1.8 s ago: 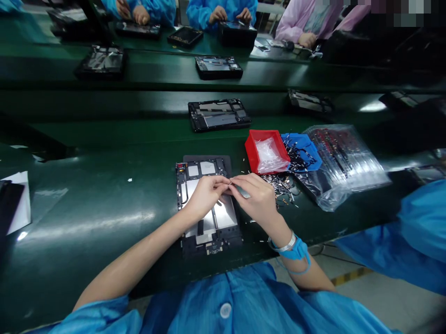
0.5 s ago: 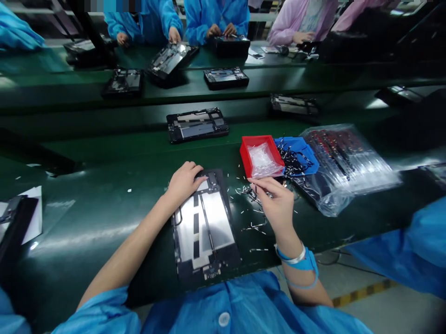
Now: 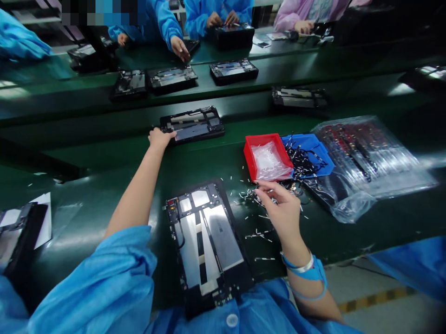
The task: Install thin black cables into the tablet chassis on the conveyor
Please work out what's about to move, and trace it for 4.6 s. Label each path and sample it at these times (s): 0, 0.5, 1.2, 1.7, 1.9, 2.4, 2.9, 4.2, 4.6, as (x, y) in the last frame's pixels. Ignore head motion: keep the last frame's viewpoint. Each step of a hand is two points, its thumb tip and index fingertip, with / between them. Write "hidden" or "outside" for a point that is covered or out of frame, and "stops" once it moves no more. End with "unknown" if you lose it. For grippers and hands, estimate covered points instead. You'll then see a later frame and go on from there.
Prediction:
black tablet chassis with silver plates: (191, 123) (188, 147) (223, 231) (223, 231) (223, 231) (223, 231) (223, 231) (213, 233) (204, 205)
thin black cable: (256, 189) (258, 198) (207, 228) (190, 223) (190, 225) (190, 221) (191, 218) (192, 221) (182, 187)
left hand: (178, 123)/(175, 118) (170, 152)/(173, 157) outside (187, 262)/(192, 238) (187, 260)/(191, 240) (192, 261)/(193, 234) (195, 266)/(198, 231) (183, 252)/(182, 227) (174, 254)/(172, 216)
right hand: (256, 190)/(253, 184) (260, 191)/(258, 192) (207, 221)/(210, 209) (192, 219)/(192, 214) (193, 215)/(194, 215) (194, 210)/(198, 211) (193, 205)/(197, 206) (243, 217)/(246, 207) (239, 208)/(234, 210)

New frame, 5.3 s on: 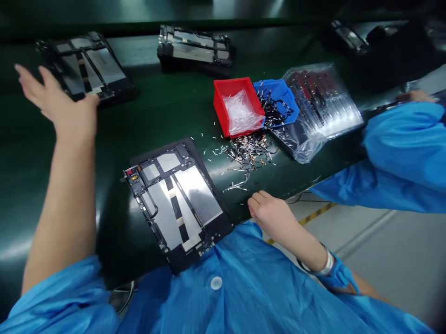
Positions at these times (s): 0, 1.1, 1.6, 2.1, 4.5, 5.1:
black tablet chassis with silver plates: (85, 68) outside stops
black tablet chassis with silver plates: (195, 48) (195, 48) (195, 48) (195, 48) hidden (151, 73)
thin black cable: hidden (220, 170) (215, 165) (208, 165) (225, 141) (232, 134)
left hand: (104, 99)/(47, 61) (206, 175)/(224, 180) (214, 173)/(226, 165) (211, 166)/(217, 172) unknown
right hand: (255, 204)/(252, 211) (222, 167)/(218, 172) (218, 162)/(214, 164) (214, 162)/(210, 165) (231, 134)/(223, 132) (236, 132)/(230, 126)

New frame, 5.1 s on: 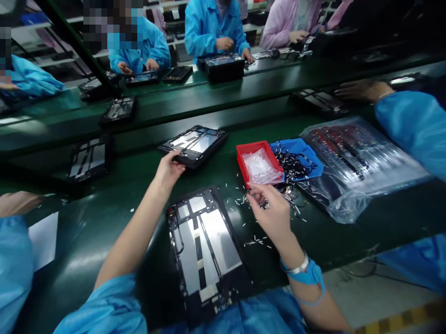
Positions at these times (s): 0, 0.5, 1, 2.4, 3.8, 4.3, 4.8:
black tablet chassis with silver plates: (194, 144) (198, 245) (221, 249) (221, 249) (221, 249) (216, 248) (199, 184)
thin black cable: (249, 193) (264, 191) (213, 227) (191, 240) (193, 234) (191, 238) (179, 173)
left hand: (180, 152)/(178, 153) (185, 311)/(183, 293) outside (184, 280)/(188, 254) (191, 277)/(196, 254) (186, 303)/(182, 268) (177, 218)/(170, 198)
right hand: (253, 191)/(246, 187) (262, 186)/(263, 184) (214, 221)/(218, 215) (192, 230)/(196, 231) (204, 234)/(195, 224) (241, 244)/(246, 229) (262, 210)/(255, 205)

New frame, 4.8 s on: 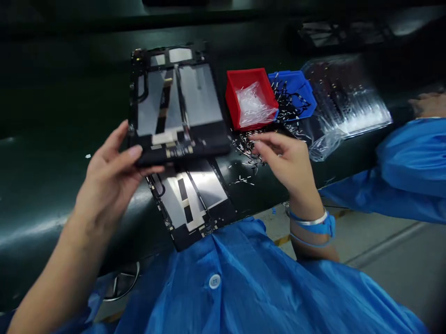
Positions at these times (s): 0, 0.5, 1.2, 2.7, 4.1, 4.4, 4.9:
black tablet chassis with silver plates: (178, 104) (114, 51) (63, 73) (63, 73) (63, 73) (63, 73) hidden
thin black cable: (145, 90) (94, 45) hidden hidden hidden hidden hidden
thin black cable: hidden (246, 186) (250, 197) (217, 154) (163, 186) stops
left hand: (150, 149)/(135, 124) (100, 63)/(91, 55) (222, 155)/(233, 150) (217, 155)/(224, 158) (136, 218)/(138, 204) (154, 225)/(158, 207) (159, 220)/(161, 203)
right hand: (256, 141)/(248, 139) (259, 188)/(257, 194) (261, 197)/(261, 202) (222, 150)/(215, 153) (152, 190)/(151, 179) (153, 188)/(154, 179) (158, 180)/(162, 180)

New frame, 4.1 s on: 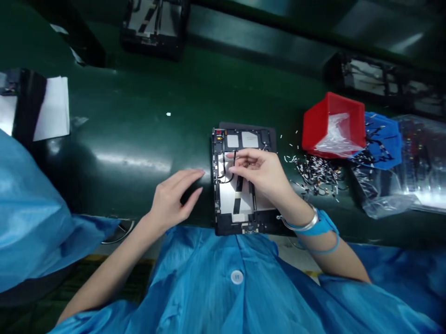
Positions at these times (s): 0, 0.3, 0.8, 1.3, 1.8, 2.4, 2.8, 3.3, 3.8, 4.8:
black tablet chassis with silver plates: (243, 181) (243, 181) (243, 181) (243, 181) (243, 181) (243, 181) (243, 180) (237, 72) (240, 25) outside
thin black cable: (232, 170) (226, 172) (225, 171) (226, 167) (225, 164) (225, 163) (221, 167) (213, 57) hidden hidden
left hand: (199, 187)/(206, 176) (208, 201)/(216, 186) (214, 198)/(216, 184) (221, 200)/(223, 179) (223, 202)/(227, 182) (227, 203)/(230, 181) (219, 214)/(215, 187) (206, 91)/(200, 69) (209, 66)/(202, 26) (277, 187)/(291, 190)
right hand: (227, 169)/(226, 158) (221, 167)/(222, 159) (226, 162)/(229, 163) (225, 160)/(228, 163) (227, 161)/(227, 163) (241, 166)/(227, 154) (269, 192)/(269, 186) (316, 198)/(310, 197) (301, 207)/(299, 212) (303, 205)/(299, 212)

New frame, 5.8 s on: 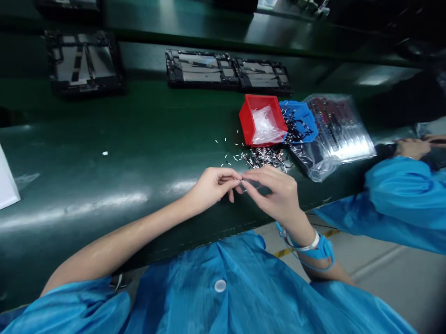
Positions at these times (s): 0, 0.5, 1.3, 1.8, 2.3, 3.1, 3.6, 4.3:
black tablet chassis with silver plates: (201, 69) (201, 69) (201, 69) (201, 69) (171, 54) (196, 186) stops
thin black cable: (241, 181) (231, 169) (234, 159) (253, 146) (256, 146) (170, 184) stops
left hand: (240, 183)/(244, 187) (231, 172)/(234, 161) (233, 166)/(232, 142) (156, 66)/(137, 52) (134, 75)/(137, 79) (162, 235)/(171, 229) (164, 214)/(165, 197) (175, 213)/(174, 190)
right hand: (245, 178)/(239, 182) (237, 169)/(231, 174) (251, 152)/(242, 146) (256, 145)/(252, 145) (261, 143)/(255, 145) (167, 180)/(170, 174) (168, 176)/(168, 175) (172, 171)/(173, 173)

